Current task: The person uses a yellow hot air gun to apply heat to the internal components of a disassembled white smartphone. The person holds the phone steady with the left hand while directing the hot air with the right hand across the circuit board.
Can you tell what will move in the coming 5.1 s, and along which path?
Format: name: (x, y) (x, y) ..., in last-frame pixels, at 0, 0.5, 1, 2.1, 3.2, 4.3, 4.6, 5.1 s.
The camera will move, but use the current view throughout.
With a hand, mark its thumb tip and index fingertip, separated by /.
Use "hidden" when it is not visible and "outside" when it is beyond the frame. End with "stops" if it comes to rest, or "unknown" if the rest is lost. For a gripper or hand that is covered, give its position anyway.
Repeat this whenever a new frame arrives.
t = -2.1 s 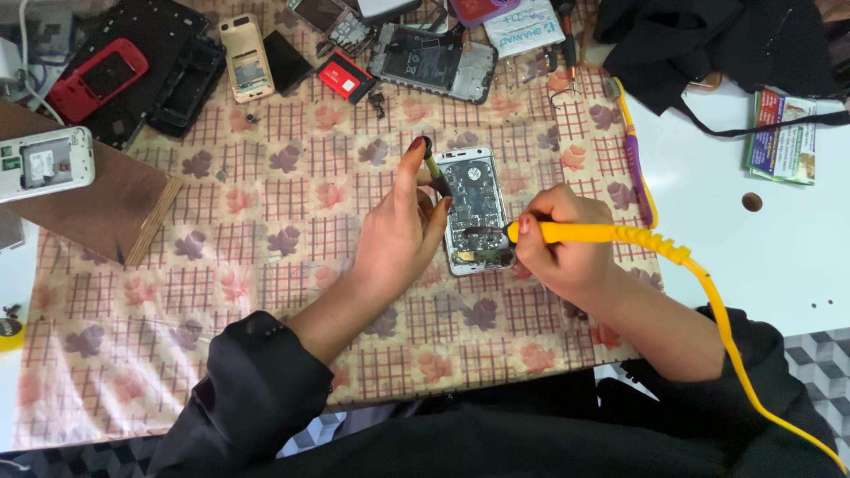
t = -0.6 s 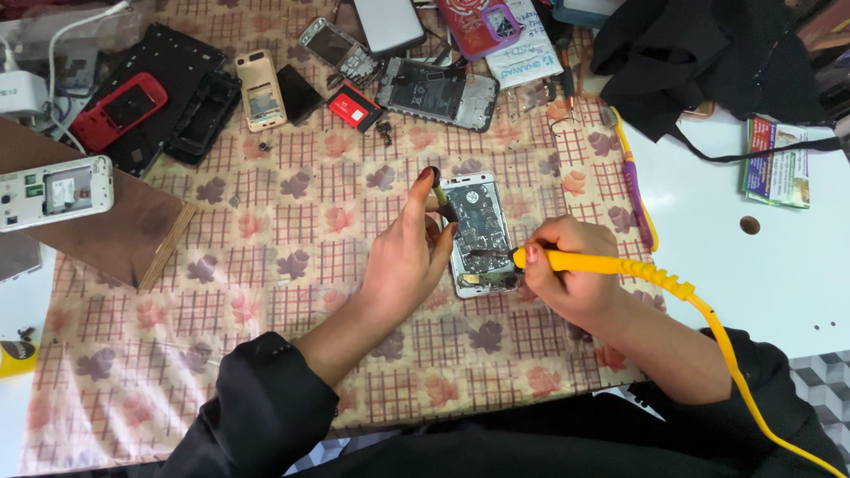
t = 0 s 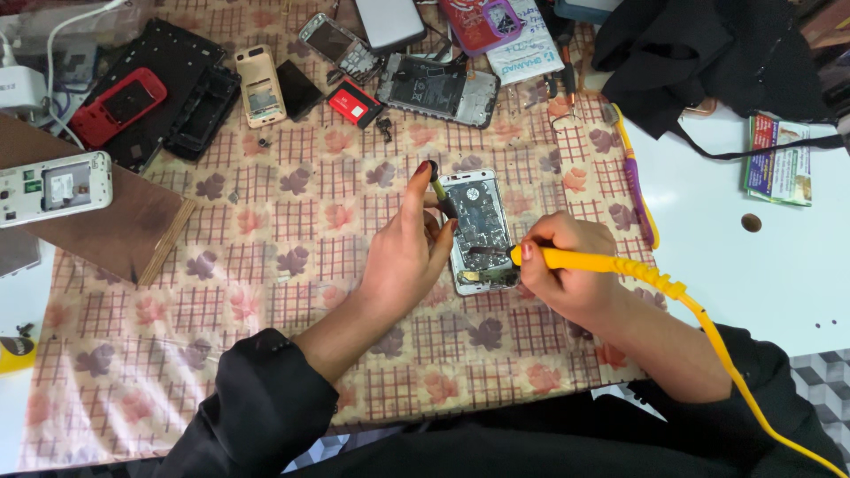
right hand: (522, 244)/(534, 247) (519, 246)/(532, 247) (518, 255)/(527, 251) (512, 258)/(523, 255) (515, 256)/(526, 251) (516, 255)/(526, 251) (520, 250)/(529, 248) (520, 246)/(530, 245)

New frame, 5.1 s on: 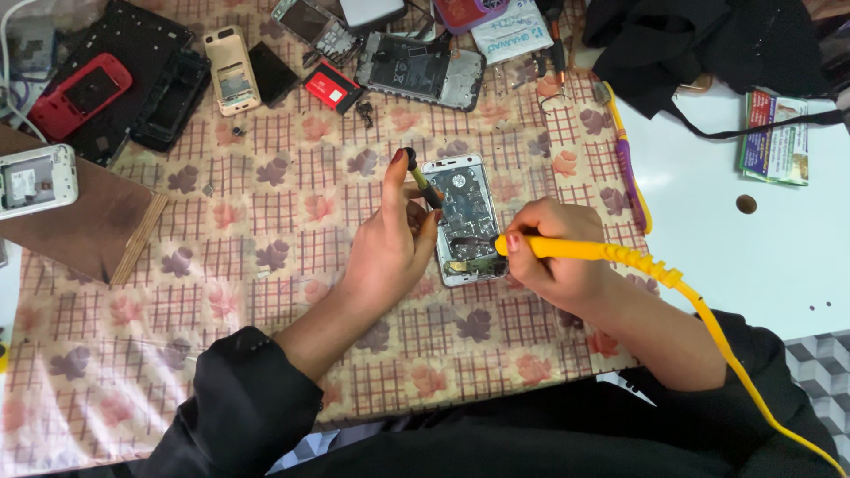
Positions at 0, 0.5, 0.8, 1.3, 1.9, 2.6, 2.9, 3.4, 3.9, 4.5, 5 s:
yellow soldering iron: (564, 248) (563, 254) (562, 256) (561, 266) (563, 258) (566, 255) (571, 244) (569, 251) (566, 261) stops

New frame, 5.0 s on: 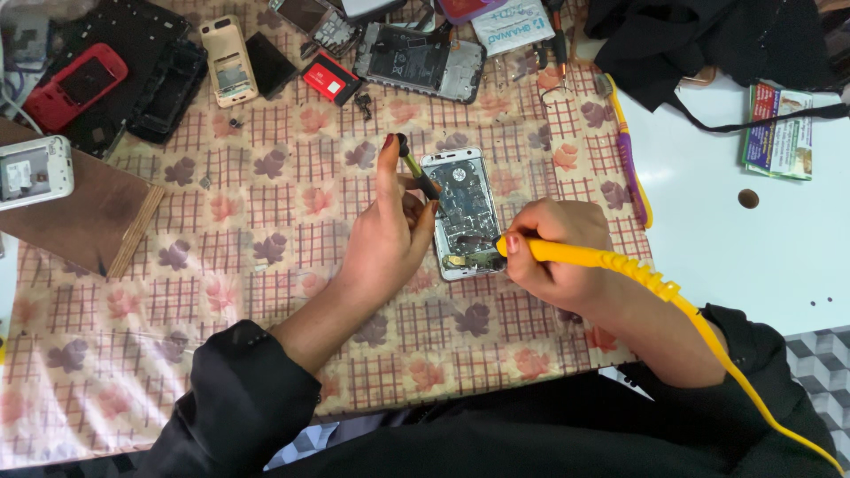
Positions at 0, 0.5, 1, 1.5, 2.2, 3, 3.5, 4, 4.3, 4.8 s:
yellow soldering iron: (566, 254) (573, 247) (568, 247) (568, 244) (564, 244) (564, 243) (572, 235) (568, 237) (573, 214) (566, 221)
black and green screwdriver: (417, 170) (417, 170) (417, 169) (421, 172) (429, 179) stops
left hand: (429, 209)/(384, 144) (429, 210)/(384, 142) (429, 209)/(384, 142) (431, 210)/(390, 146) (439, 214)/(403, 150) (439, 217)/(407, 150) (439, 217)/(409, 150) (438, 218)/(403, 148) stops
right hand: (506, 235)/(520, 234) (512, 231)/(522, 232) (507, 231)/(521, 232) (507, 228)/(520, 230) (505, 228)/(519, 229) (507, 224)/(520, 227) (512, 220)/(524, 225) (507, 223)/(521, 226) (516, 210)/(528, 214) (508, 215)/(524, 219)

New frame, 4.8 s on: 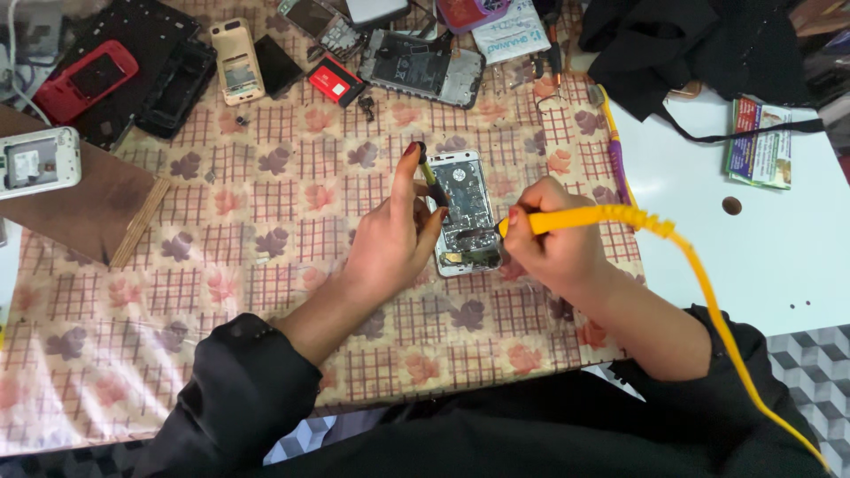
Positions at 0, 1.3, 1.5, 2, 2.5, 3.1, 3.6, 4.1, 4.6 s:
yellow soldering iron: (564, 219) (575, 221) (568, 233) (575, 228) (580, 233) (583, 231) (582, 224) (583, 222) (581, 229)
left hand: (440, 217)/(407, 148) (436, 215)/(397, 145) (436, 212)/(394, 142) (440, 216)/(396, 145) (431, 210)/(384, 143) (431, 210)/(389, 145) (431, 210)/(390, 146) stops
right hand: (509, 213)/(524, 217) (518, 213)/(527, 214) (512, 220)/(523, 222) (520, 215)/(528, 216) (522, 217)/(531, 218) (525, 213)/(535, 213) (525, 208)/(537, 211) (527, 206)/(539, 208) (523, 211)/(537, 217)

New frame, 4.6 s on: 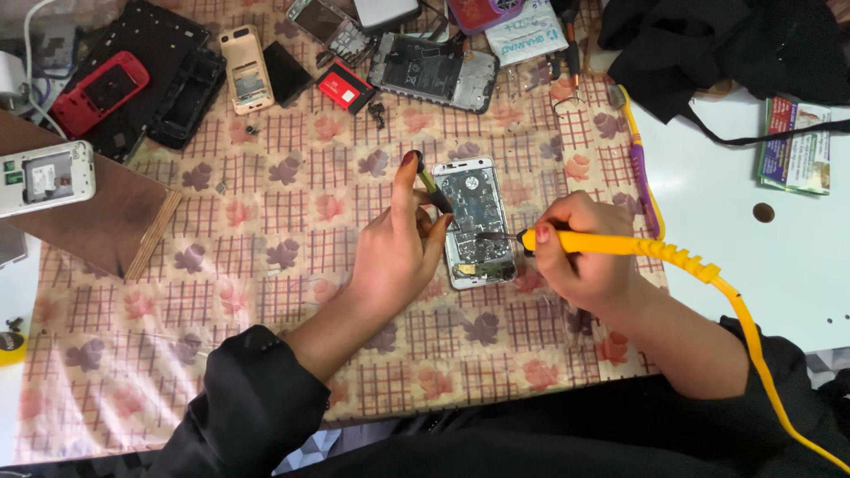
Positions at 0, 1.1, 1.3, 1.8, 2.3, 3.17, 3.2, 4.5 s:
yellow soldering iron: (598, 243) (606, 231) (605, 226) (623, 213) (605, 237) stops
right hand: (535, 223)/(550, 228) (545, 217)/(556, 222) (546, 213)/(558, 220) (559, 203)/(570, 212) (544, 222)/(560, 225) (543, 222)/(559, 229) (543, 223)/(558, 229) (541, 221)/(556, 220)

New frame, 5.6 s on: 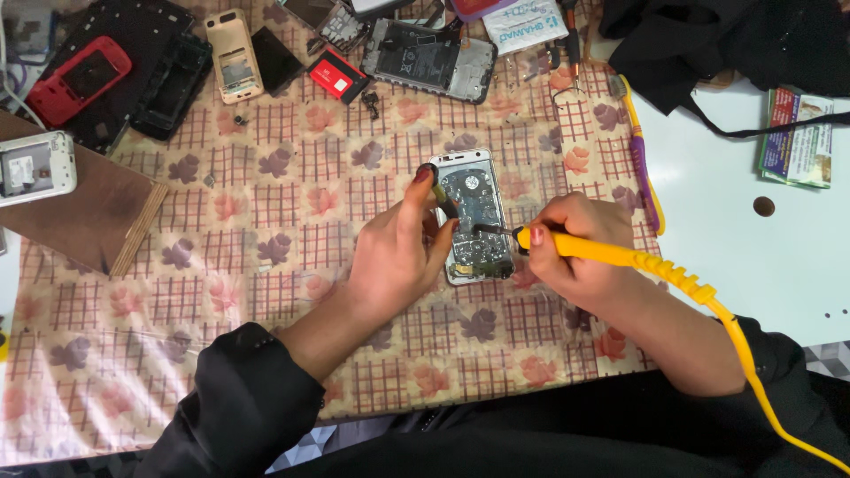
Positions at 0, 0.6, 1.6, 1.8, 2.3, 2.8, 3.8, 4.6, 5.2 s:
yellow soldering iron: (594, 250) (597, 243) (596, 239) (593, 242) (590, 242) (591, 250) (595, 229) (587, 184) (599, 217)
left hand: (448, 223)/(421, 170) (450, 225)/(427, 172) (445, 225)/(407, 166) (444, 223)/(408, 165) (445, 221)/(420, 172) (446, 221)/(419, 173) (447, 221)/(425, 174) (449, 223)/(420, 169) (443, 216)/(406, 161)
right hand: (530, 226)/(544, 229) (534, 222)/(549, 224) (533, 219)/(547, 219) (531, 220)/(546, 221) (527, 221)/(541, 218) (526, 227)/(540, 224) (534, 215)/(547, 213) (523, 196)/(530, 192) (536, 207)/(541, 200)

